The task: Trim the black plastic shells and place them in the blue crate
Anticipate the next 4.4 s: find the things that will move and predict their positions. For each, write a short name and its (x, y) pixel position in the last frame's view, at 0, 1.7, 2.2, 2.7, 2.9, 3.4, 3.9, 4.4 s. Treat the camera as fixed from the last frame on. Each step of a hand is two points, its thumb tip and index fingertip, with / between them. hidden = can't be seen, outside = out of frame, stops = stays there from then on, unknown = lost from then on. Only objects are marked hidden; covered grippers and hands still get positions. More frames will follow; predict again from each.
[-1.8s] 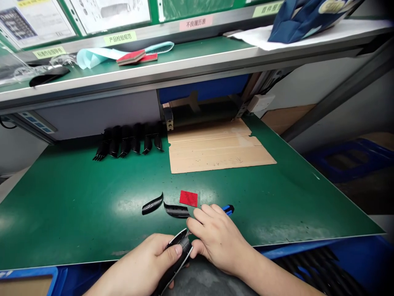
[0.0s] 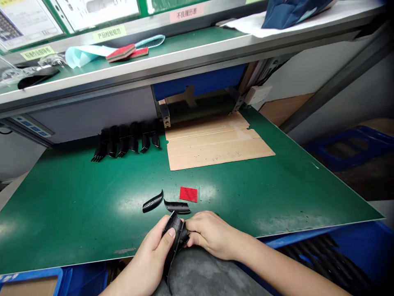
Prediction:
blue trimming knife: hidden hidden outside outside (316, 256) (195, 230) (212, 213) (219, 203)
pair of black plastic shells: (174, 240) hidden outside hidden hidden hidden hidden hidden
curved black plastic shell: (153, 202) (153, 202) (153, 202) (153, 202) (154, 199) (155, 193) (162, 221) (161, 227)

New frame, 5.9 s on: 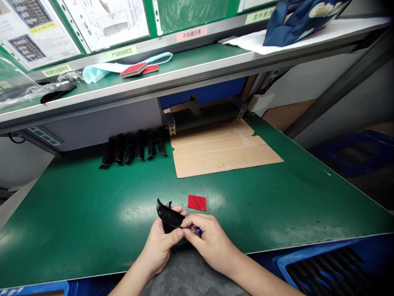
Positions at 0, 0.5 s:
blue trimming knife: (196, 231) (226, 220)
curved black plastic shell: (168, 228) (171, 252)
left hand: (181, 229)/(178, 209) (172, 234)/(172, 214)
right hand: (182, 228)/(186, 234) (188, 246)/(187, 223)

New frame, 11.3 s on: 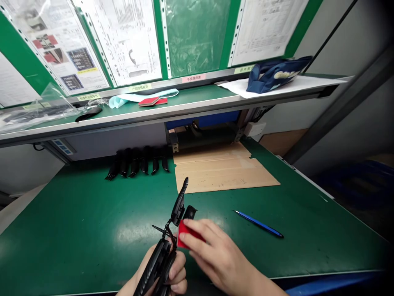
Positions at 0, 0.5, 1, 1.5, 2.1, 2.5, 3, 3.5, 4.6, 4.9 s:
red sanding pad: (188, 235) (203, 229) (194, 225) stops
black plastic sprue with shells: (169, 233) (174, 234) (172, 241) (188, 241) (171, 201) (166, 211) (158, 236) (149, 207) hidden hidden
pair of black plastic shells: hidden hidden hidden hidden hidden hidden hidden (168, 218) (165, 232) (164, 236)
left hand: (173, 235)/(172, 261) (177, 236)/(184, 244) (170, 225)/(168, 231) (188, 226)/(178, 236) (167, 203)/(166, 213) (160, 212)/(157, 221) (152, 237)/(142, 241) (153, 212)/(153, 221) (128, 213)/(134, 212) (165, 220)/(175, 225)
right hand: (198, 239)/(183, 226) (214, 228)/(196, 220) (216, 220)/(207, 212) (193, 231)/(189, 228) (191, 211)/(191, 200) (181, 229)/(181, 222) (177, 249)/(171, 248) (168, 220)/(168, 209) unknown

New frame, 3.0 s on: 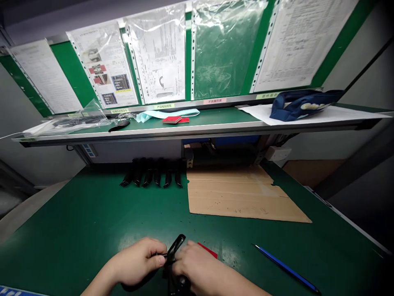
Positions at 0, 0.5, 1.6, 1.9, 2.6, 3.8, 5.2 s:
blue trimming knife: (287, 269) (287, 269) (287, 269) (287, 269) (256, 258) hidden (266, 277)
black plastic sprue with shells: (168, 258) (160, 223) hidden hidden hidden hidden hidden
pair of black plastic shells: hidden (179, 240) (175, 256) (174, 260) (199, 286) outside outside
left hand: (164, 258)/(152, 260) (165, 229)/(163, 239) (141, 226)/(146, 226) (177, 241)/(186, 250) (207, 267)/(214, 288) (213, 287)/(214, 295) (200, 275)/(209, 278)
right hand: (187, 279)/(181, 276) (180, 242)/(180, 229) unknown

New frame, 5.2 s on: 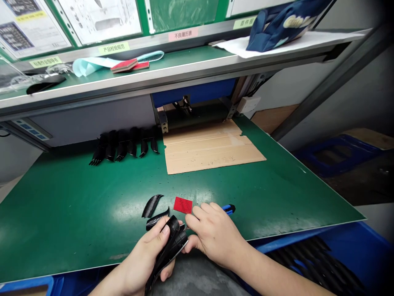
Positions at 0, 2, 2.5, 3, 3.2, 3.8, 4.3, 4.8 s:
blue trimming knife: (227, 210) hidden outside outside (322, 235) (192, 215) (180, 203) (195, 191)
pair of black plastic shells: (171, 245) outside hidden hidden hidden hidden hidden hidden
curved black plastic shell: (158, 219) hidden hidden (169, 219) (169, 221) (147, 233) (138, 225) (151, 216)
right hand: (180, 248)/(193, 226) outside unknown

